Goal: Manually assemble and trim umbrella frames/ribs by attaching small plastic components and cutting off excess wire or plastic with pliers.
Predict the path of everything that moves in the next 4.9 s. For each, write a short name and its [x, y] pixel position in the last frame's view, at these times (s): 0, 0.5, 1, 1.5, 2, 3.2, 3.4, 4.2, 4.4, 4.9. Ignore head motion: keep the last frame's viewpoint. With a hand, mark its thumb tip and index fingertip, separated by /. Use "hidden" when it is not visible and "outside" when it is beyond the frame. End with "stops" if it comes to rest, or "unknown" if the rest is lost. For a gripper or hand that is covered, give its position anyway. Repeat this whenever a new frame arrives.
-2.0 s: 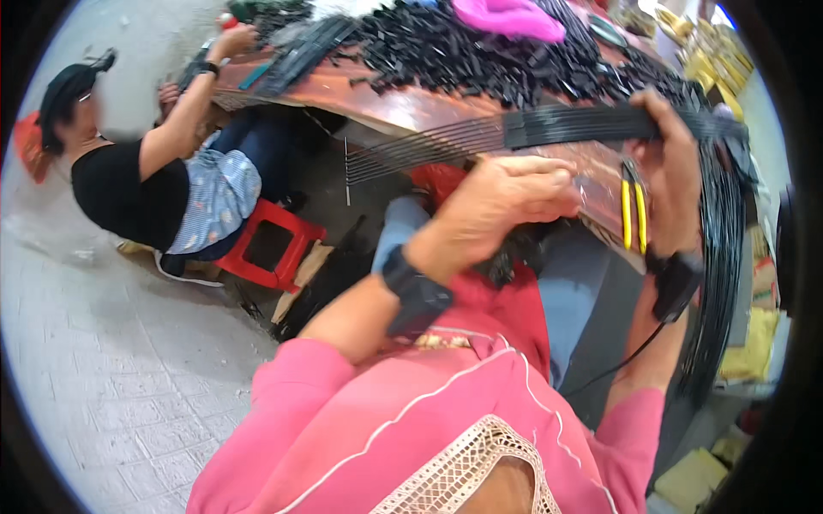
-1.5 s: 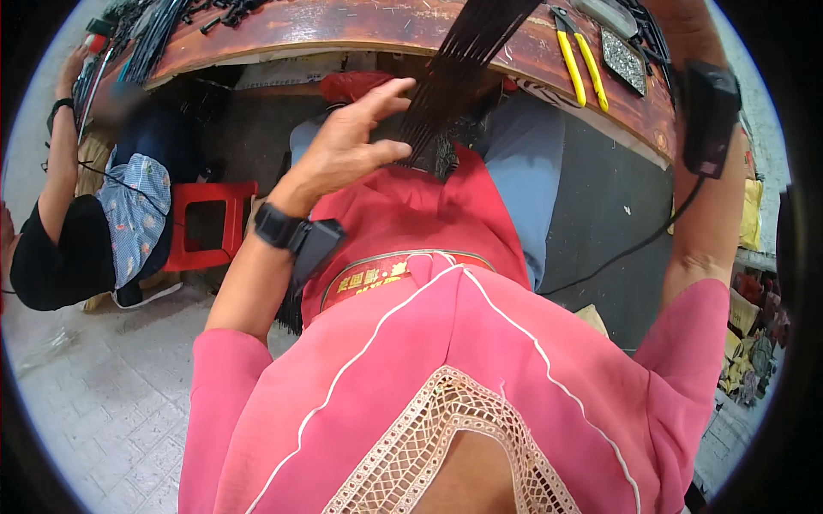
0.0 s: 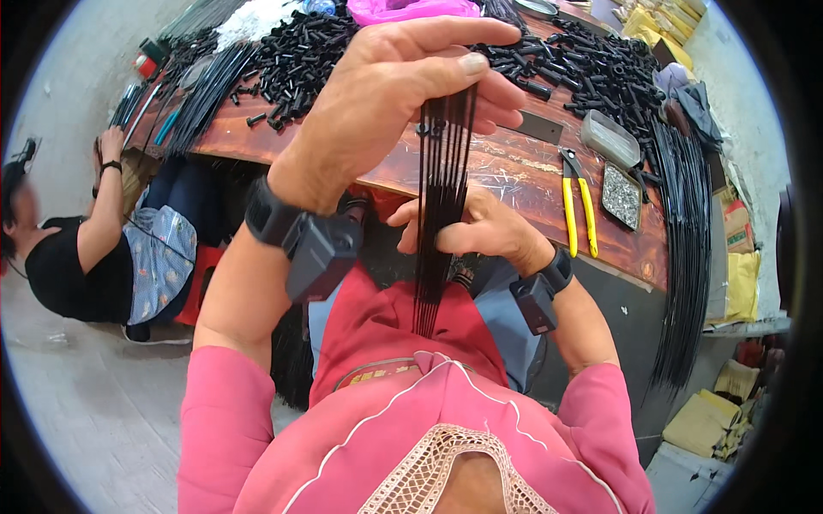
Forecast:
bundle of black umbrella ribs: [440, 212] [434, 303] [430, 307] [432, 298] [434, 298] [436, 293] [437, 289] [435, 294] stops
small black plastic notch cap: hidden hidden hidden hidden hidden hidden hidden hidden [290, 86] [328, 107]
left hand: [484, 51]/[494, 31] [334, 205]/[373, 182] [422, 216]/[427, 207] [407, 195]/[418, 189] [414, 188]/[424, 182] [396, 188]/[401, 175] [332, 109]/[333, 102] [335, 45]/[336, 43] [316, 98]/[312, 92] [349, 106]/[339, 106]
right hand: [428, 242]/[403, 226] [429, 254]/[417, 262] [415, 246]/[411, 261] [416, 236]/[404, 243] [416, 232]/[407, 248] [433, 233]/[420, 244] [437, 231]/[423, 249] unknown

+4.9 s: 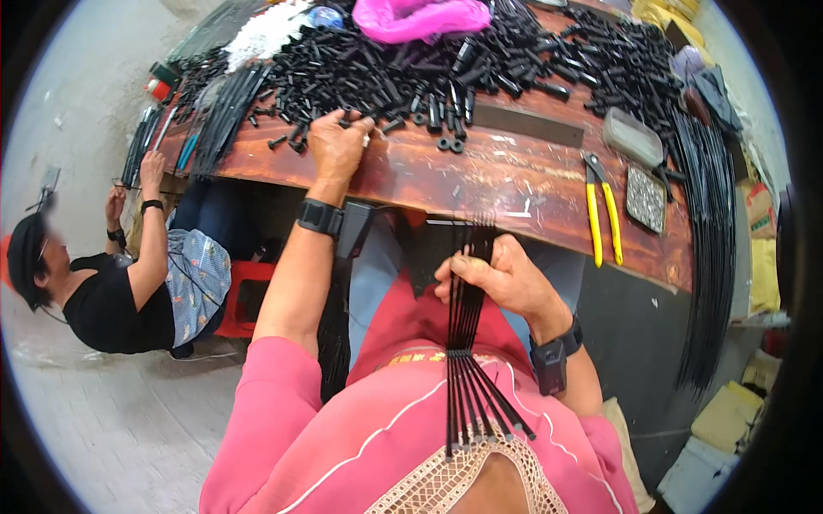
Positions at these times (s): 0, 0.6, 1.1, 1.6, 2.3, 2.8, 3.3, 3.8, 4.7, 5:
small black plastic notch cap: [347, 123] [436, 196] [440, 196] [441, 196] [443, 197] [437, 189] [434, 187] [435, 187] [443, 191] [442, 195]
black plastic runner sleeve: hidden [391, 188] [392, 185] [389, 184] [390, 192] [391, 196] [388, 205] [387, 211] [393, 212] [393, 215]
left hand: [368, 121]/[359, 121] [430, 193]/[435, 170] [433, 194]/[437, 167] [428, 200]/[439, 168] [427, 204]/[439, 171] [435, 199]/[438, 184] [432, 194]/[431, 180] [427, 198]/[432, 185] stops
right hand: [454, 263]/[443, 277] [455, 253]/[443, 263] [452, 254]/[442, 267] [449, 256]/[439, 271] [450, 252]/[440, 270] [443, 246]/[440, 263] [449, 229]/[448, 240] [447, 227]/[449, 236] [451, 231]/[447, 244] [453, 230]/[451, 246]

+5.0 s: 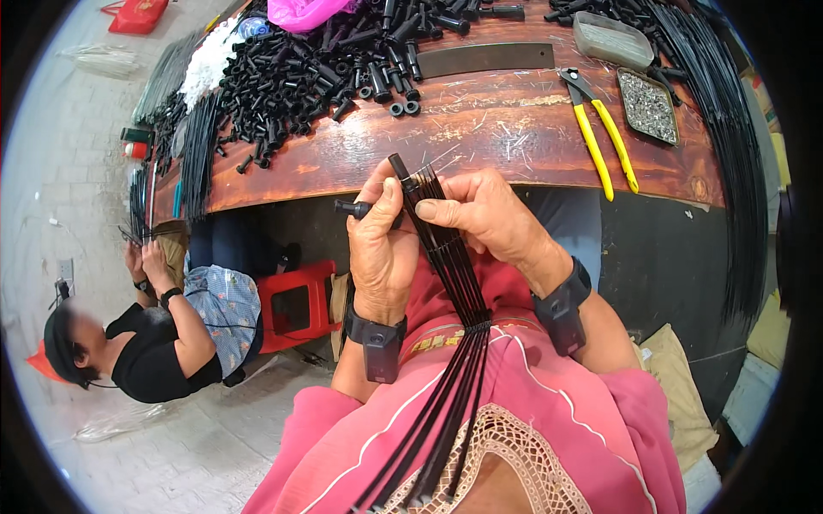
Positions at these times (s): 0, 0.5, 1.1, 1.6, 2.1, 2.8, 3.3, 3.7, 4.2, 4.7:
small black plastic notch cap: [401, 171] [403, 175] [399, 176] [402, 171] [416, 167] [417, 159] [416, 167] [421, 168] [421, 177] [421, 181]
black plastic runner sleeve: [356, 209] [360, 205] [358, 209] [356, 206] [362, 202] [332, 179] [384, 125] [393, 124] [395, 132] [391, 143]
left hand: [384, 186]/[391, 160] [381, 189]/[394, 170] [381, 192]/[386, 157] [383, 183]/[385, 151] [406, 200]/[399, 151] [331, 175]/[348, 152] [381, 114]/[398, 98] [402, 129]/[415, 110] [400, 141]/[410, 104] [385, 150]/[405, 101]
right hand: [422, 206]/[430, 222] [422, 213]/[443, 228] [419, 210]/[435, 222] [421, 201]/[426, 193] [424, 204]/[410, 175] [426, 193]/[413, 178] [424, 205]/[415, 195] [429, 203]/[422, 191] stops

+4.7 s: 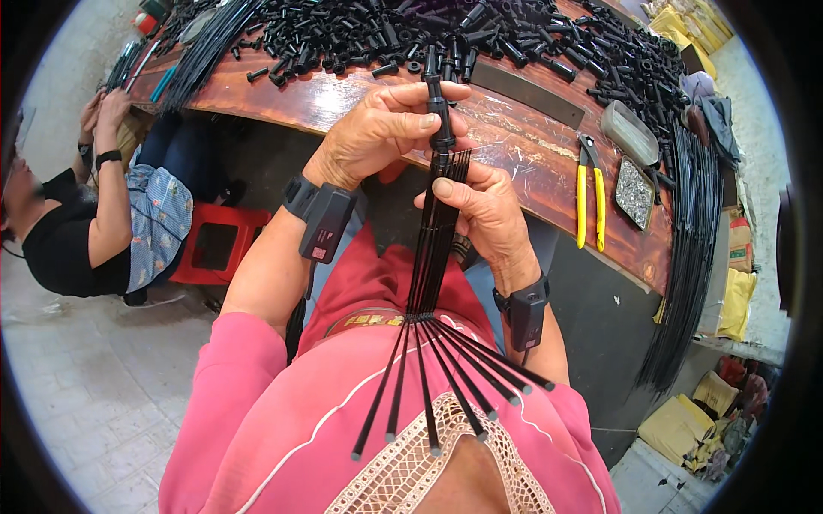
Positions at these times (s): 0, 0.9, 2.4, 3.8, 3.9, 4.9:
bundle of black umbrella ribs: [428, 267] [432, 266] [433, 262] [450, 253] [450, 252] [435, 251]
black plastic runner sleeve: [438, 116] [449, 117] [441, 132] [451, 119] [452, 121] [464, 125]
left hand: [439, 118]/[464, 90] [453, 134]/[475, 99] [436, 169]/[461, 99] [426, 348]/[436, 97] [432, 340]/[425, 95] [442, 161]/[457, 126]

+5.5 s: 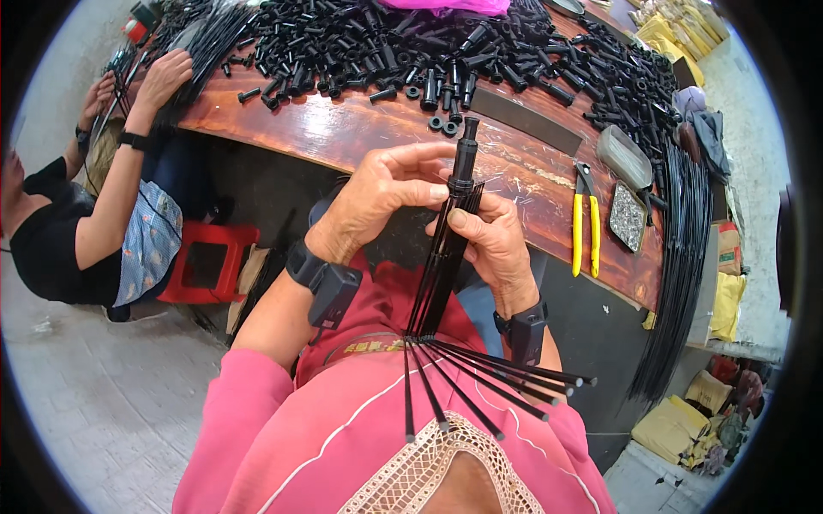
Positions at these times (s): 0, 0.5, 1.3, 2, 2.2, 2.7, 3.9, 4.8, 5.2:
bundle of black umbrella ribs: [435, 285] [453, 245] [421, 257] [418, 247] [420, 252] [414, 258] [408, 262] [408, 262] [397, 261]
black plastic runner sleeve: [464, 158] [458, 153] [430, 131] [421, 129] [421, 132] [413, 139] [408, 137] [406, 140] [386, 137]
left hand: [440, 191]/[453, 157] [457, 383]/[490, 277] [438, 159]/[432, 145] [420, 156]/[415, 143] [413, 158]/[414, 148] [400, 165]/[409, 157] [409, 163]/[414, 164] [397, 165]/[414, 172] [368, 157]/[403, 161]
right hand: [452, 211]/[440, 183] [446, 205]/[437, 184] [417, 189]/[416, 156] [418, 196]/[424, 199] [430, 193]/[426, 207] [428, 197]/[421, 210] [414, 198]/[409, 203] [407, 203]/[409, 211] [389, 202]/[393, 200]

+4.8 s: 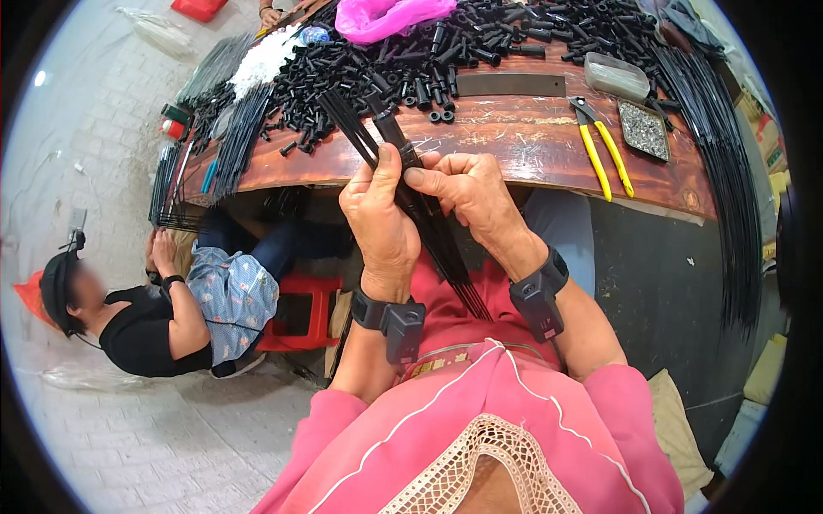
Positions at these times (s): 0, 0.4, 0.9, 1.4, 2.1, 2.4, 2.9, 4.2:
bundle of black umbrella ribs: [428, 225] [420, 228] [407, 212] [411, 216] [424, 217] [417, 218] [416, 216] [408, 215]
black plastic runner sleeve: [390, 130] [376, 133] [371, 141] [376, 143] [387, 150] [379, 146] [382, 144] [368, 149]
left hand: [385, 147]/[405, 150] [364, 150]/[395, 146] [353, 151]/[394, 145] [353, 156]/[403, 156] [362, 167]/[424, 153] [367, 161]/[411, 134] [363, 159]/[423, 138] [339, 158]/[409, 148]
right hand: [411, 176]/[421, 187] [397, 181]/[406, 182] [392, 184]/[411, 180] [399, 189]/[411, 190] [419, 201]/[419, 176] [412, 201]/[414, 165] [435, 168]/[429, 190] [592, 153]/[585, 152]

